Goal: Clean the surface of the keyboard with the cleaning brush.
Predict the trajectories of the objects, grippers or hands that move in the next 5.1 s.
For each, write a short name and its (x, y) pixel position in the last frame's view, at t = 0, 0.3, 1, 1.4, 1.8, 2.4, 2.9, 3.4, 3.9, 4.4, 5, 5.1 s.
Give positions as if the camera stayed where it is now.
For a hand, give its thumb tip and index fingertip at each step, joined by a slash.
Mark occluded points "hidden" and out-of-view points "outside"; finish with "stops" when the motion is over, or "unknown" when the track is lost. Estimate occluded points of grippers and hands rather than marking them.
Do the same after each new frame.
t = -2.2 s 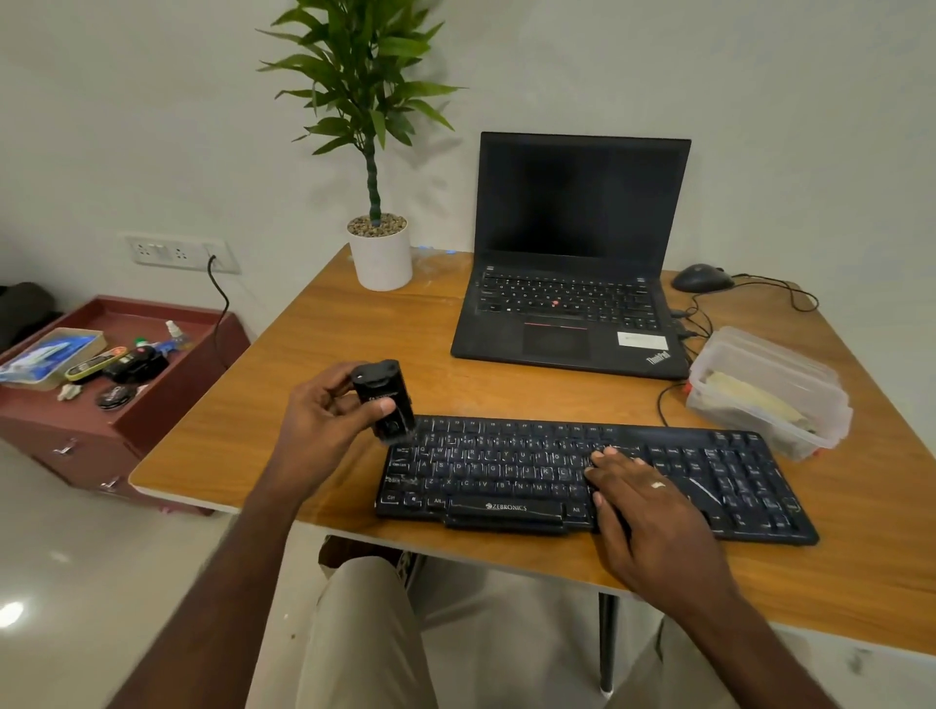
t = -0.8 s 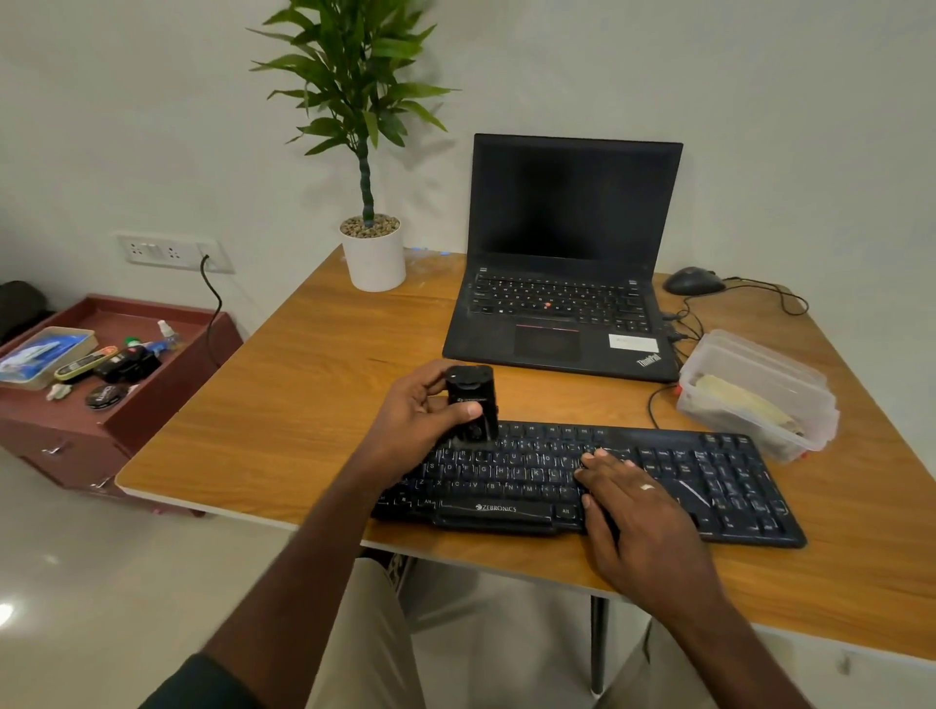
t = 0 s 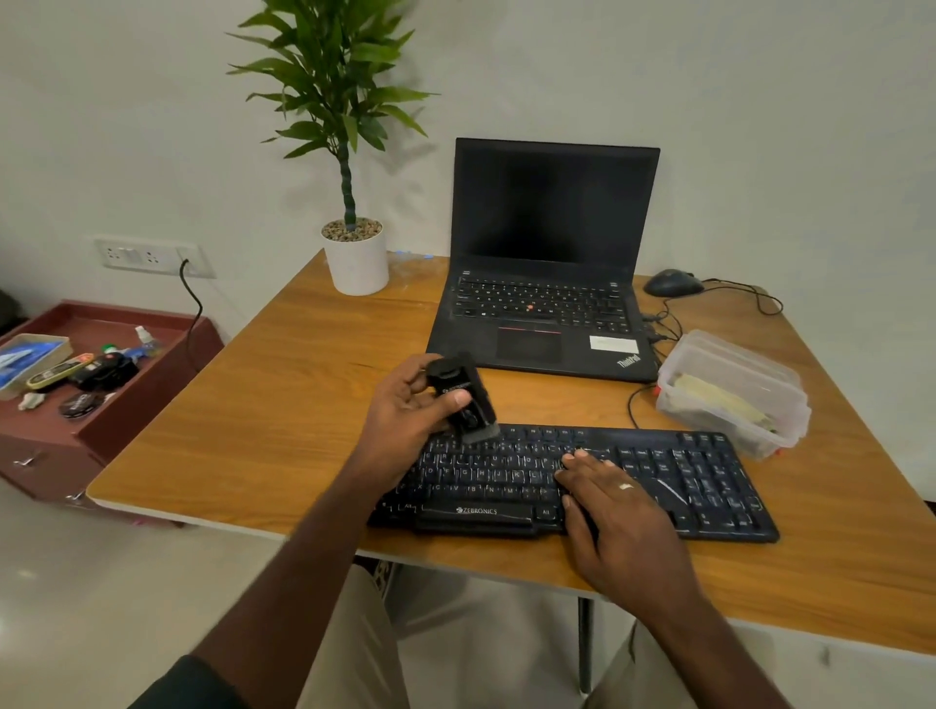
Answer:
black cleaning brush: (464, 398) (447, 404) (484, 411) (504, 392) (546, 412) (554, 413) (551, 408) (596, 396) (608, 394) (601, 411) (613, 411) (628, 411)
black external keyboard: (567, 479) (558, 479) (560, 479) (556, 479) (554, 479) (553, 478) (553, 479) stops
left hand: (461, 400)/(456, 371) (450, 410)/(446, 376) (489, 425)/(486, 382) (511, 402)/(502, 365) (552, 423)/(546, 383) (562, 424)/(556, 384) (559, 414)/(554, 380) (606, 405)/(600, 372) (618, 403)/(611, 370) (607, 420)/(607, 384) (621, 423)/(616, 386) (636, 424)/(631, 386)
right hand: (570, 504)/(561, 476) (572, 503)/(560, 476) (570, 506)/(562, 475) (572, 502)/(560, 473) (570, 503)/(560, 476) (595, 504)/(582, 482) (596, 504)/(581, 480) (594, 503)/(581, 479) (595, 505)/(580, 481) (596, 504)/(583, 481) (678, 509)/(662, 488) (673, 514)/(657, 494)

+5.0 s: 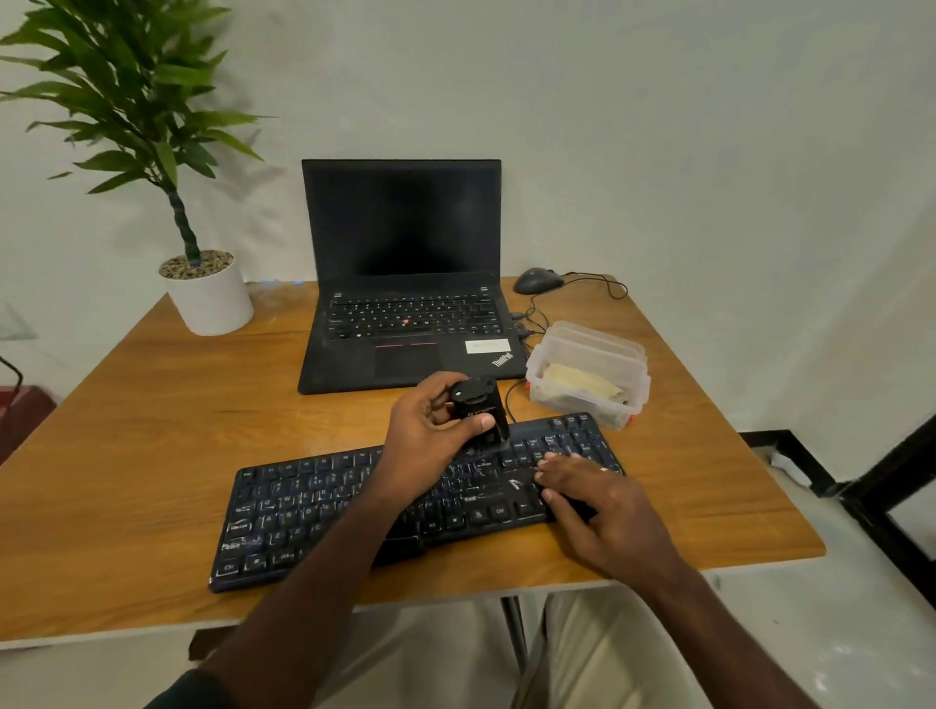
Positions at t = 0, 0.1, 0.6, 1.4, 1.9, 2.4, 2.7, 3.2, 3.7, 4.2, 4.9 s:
black cleaning brush: (480, 412) (494, 410) (507, 400) (535, 409) (562, 402) (573, 404) (584, 390) (611, 395) (542, 392) (536, 396) (583, 402)
left hand: (489, 422)/(479, 388) (503, 421)/(492, 385) (518, 409)/(508, 372) (544, 422)/(539, 385) (570, 412)/(557, 374) (580, 419)/(574, 380) (594, 402)/(584, 366) (617, 408)/(610, 372) (546, 406)/(547, 365) (542, 406)/(544, 367) (589, 416)/(586, 384)

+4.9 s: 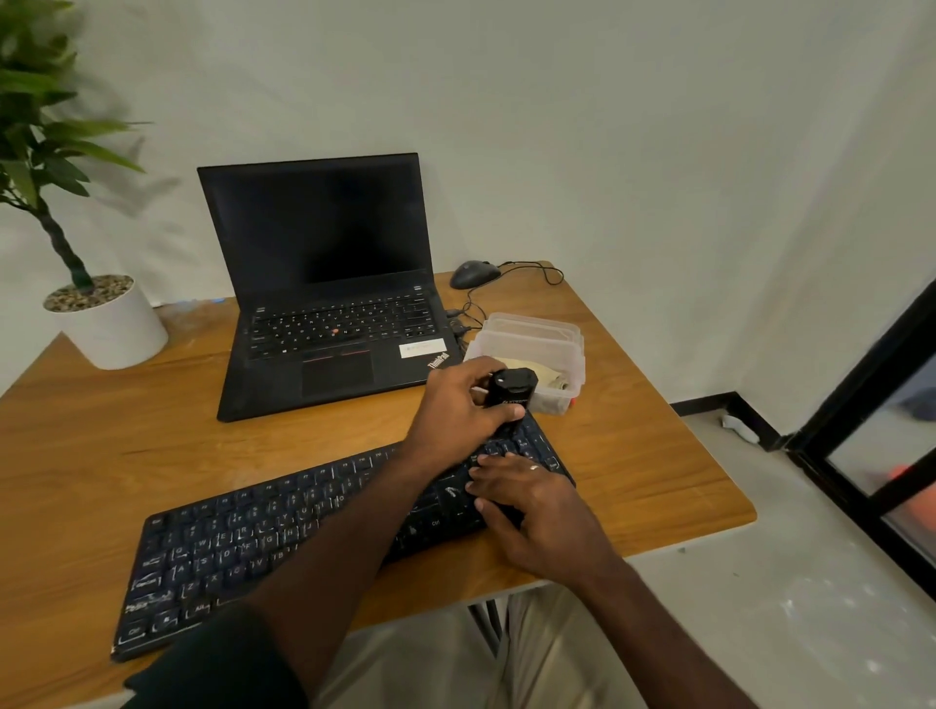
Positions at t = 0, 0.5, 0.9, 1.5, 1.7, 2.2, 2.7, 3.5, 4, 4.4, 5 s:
black cleaning brush: (510, 398) (468, 396) (255, 464) (67, 546) (137, 518) (108, 532) (92, 525) (179, 504) (191, 492) (258, 459) (300, 457)
left hand: (518, 412)/(512, 378) (478, 405)/(470, 368) (255, 473)/(229, 438) (63, 559)/(44, 518) (144, 525)/(126, 487) (105, 544)/(95, 502) (95, 530)/(70, 497) (182, 513)/(174, 471) (194, 496)/(182, 458) (263, 469)/(245, 436) (307, 464)/(291, 430)
right hand: (480, 498)/(468, 483) (484, 500)/(471, 484) (470, 499)/(457, 473) (352, 540)/(348, 517) (353, 541)/(348, 517) stops

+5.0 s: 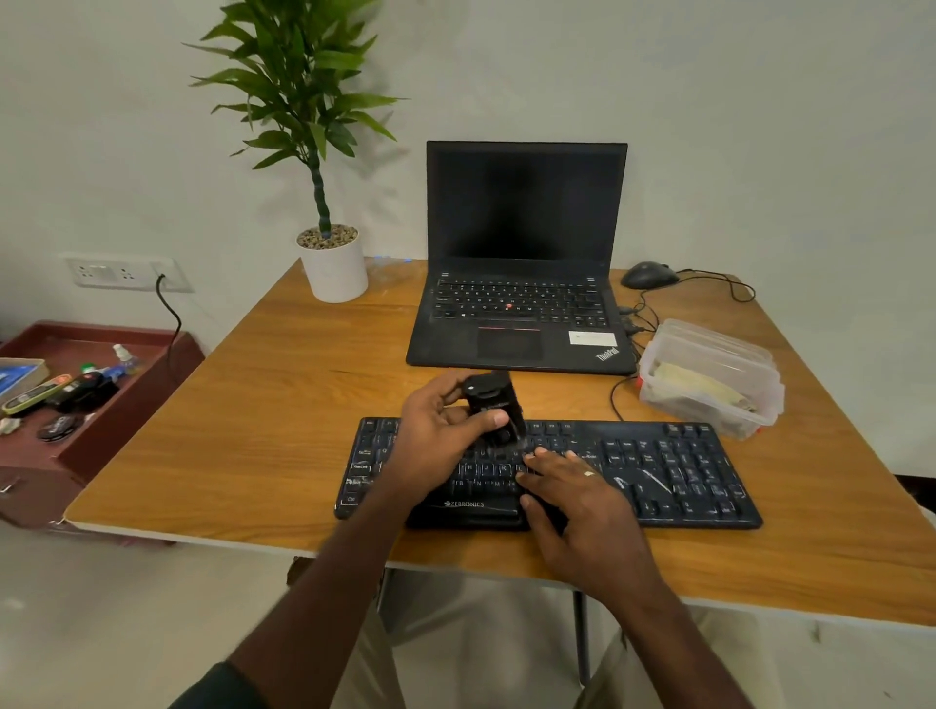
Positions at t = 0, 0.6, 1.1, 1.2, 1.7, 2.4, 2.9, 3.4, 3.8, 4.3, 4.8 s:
black cleaning brush: (494, 409) (523, 415) (544, 413) (571, 414) (511, 425) (549, 429) (530, 417) (560, 402) (610, 425) (605, 420) (604, 400)
black external keyboard: (544, 472) (551, 468) (549, 465) (550, 465) (510, 475) (507, 474) (505, 475) (504, 476) (506, 478) (500, 478) (498, 479)
left hand: (500, 417)/(490, 383) (529, 422)/(521, 386) (550, 424)/(545, 387) (575, 424)/(569, 385) (515, 438)/(509, 401) (555, 438)/(546, 402) (536, 427)/(528, 391) (564, 406)/(555, 377) (618, 433)/(611, 399) (615, 427)/(609, 393) (609, 402)/(600, 375)
right hand: (528, 501)/(521, 477) (546, 493)/(536, 478) (592, 496)/(586, 473) (593, 495)/(585, 473) (548, 515)/(540, 486) (554, 518)/(559, 474) (574, 528)/(596, 498) (579, 527)/(596, 499) (621, 526)/(633, 492) (620, 532)/(636, 494) (635, 532)/(637, 494)

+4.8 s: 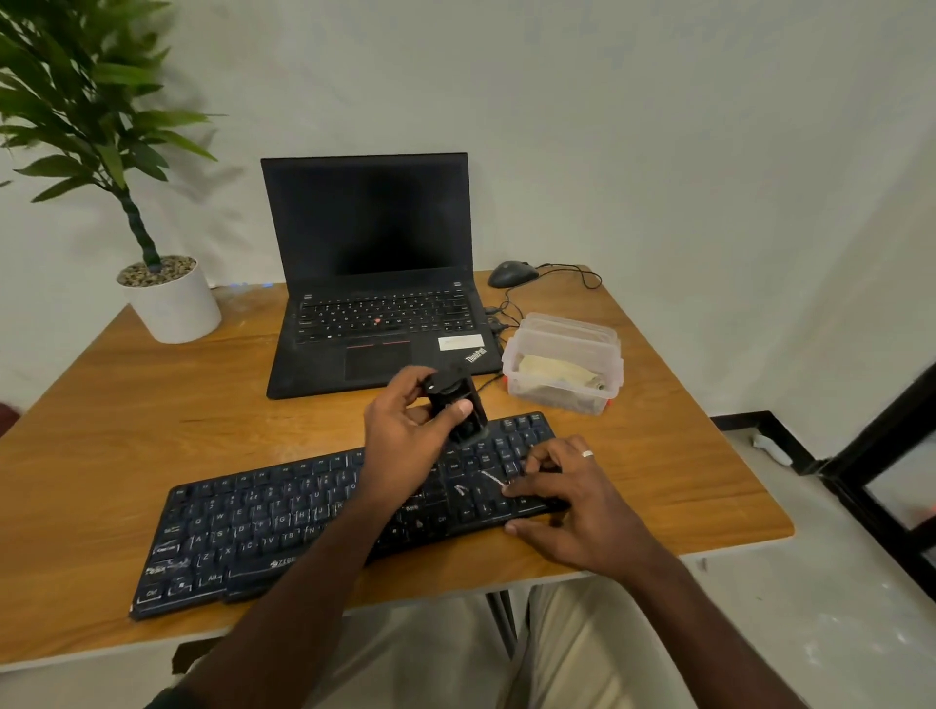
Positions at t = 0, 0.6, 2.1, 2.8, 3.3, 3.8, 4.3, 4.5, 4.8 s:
black cleaning brush: (458, 405) (506, 387) (508, 420) (531, 421) (351, 442) (100, 512) (155, 491) (93, 504) (184, 495)
black external keyboard: (366, 506) (369, 506) (368, 507) (372, 509) (380, 498) stops
left hand: (463, 406)/(450, 382) (513, 393)/(498, 372) (515, 426)/(502, 404) (538, 425)/(520, 405) (353, 447)/(340, 428) (101, 518)/(85, 488) (146, 492)/(136, 466) (87, 504)/(71, 480) (185, 499)/(178, 471)
right hand: (504, 527)/(504, 489) (509, 524)/(504, 486) (513, 522)/(517, 486) (510, 521)/(515, 486) (486, 527)/(500, 480) (375, 561)/(381, 519) stops

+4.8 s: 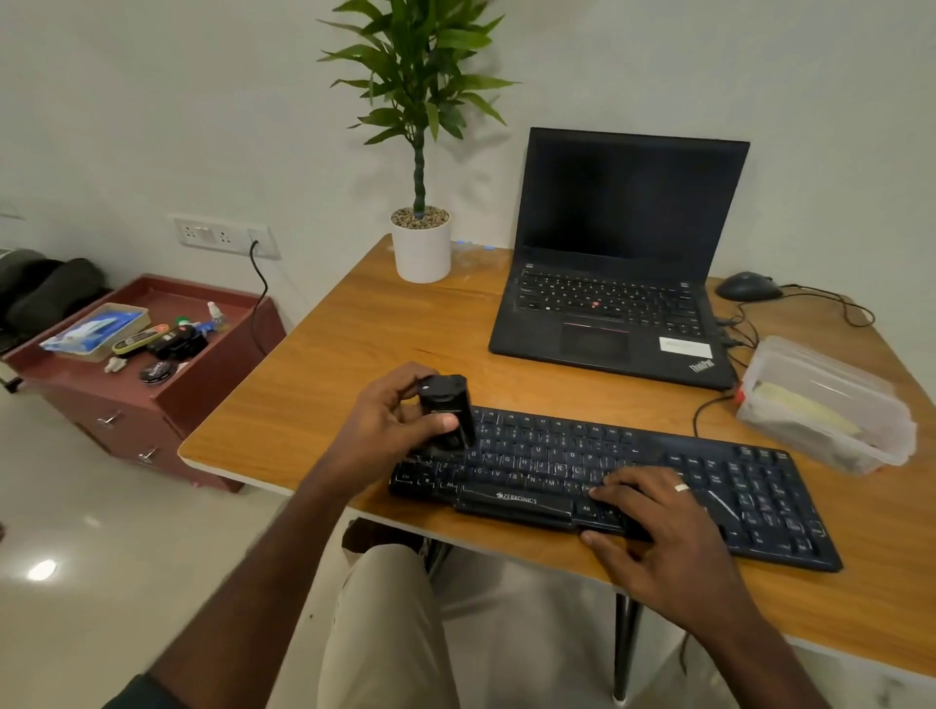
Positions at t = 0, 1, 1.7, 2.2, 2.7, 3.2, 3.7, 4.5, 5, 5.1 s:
black cleaning brush: (448, 414) (476, 398) (513, 406) (431, 411) (419, 404) (444, 397) (546, 416) (564, 411) (612, 431) (633, 431)
left hand: (450, 418)/(446, 392) (467, 401)/(462, 375) (512, 414)/(505, 385) (432, 417)/(424, 392) (420, 407)/(415, 380) (441, 392)/(436, 370) (547, 417)/(541, 391) (568, 412)/(561, 381) (618, 438)/(616, 405) (637, 438)/(636, 402)
right hand: (587, 535)/(594, 498) (589, 534)/(595, 497) (589, 534)/(595, 497) (589, 535)/(595, 498) (591, 534)/(597, 497) (590, 533)/(595, 495) (588, 535)/(596, 496) (594, 538)/(601, 496) (632, 542)/(642, 501) (633, 543)/(642, 503)

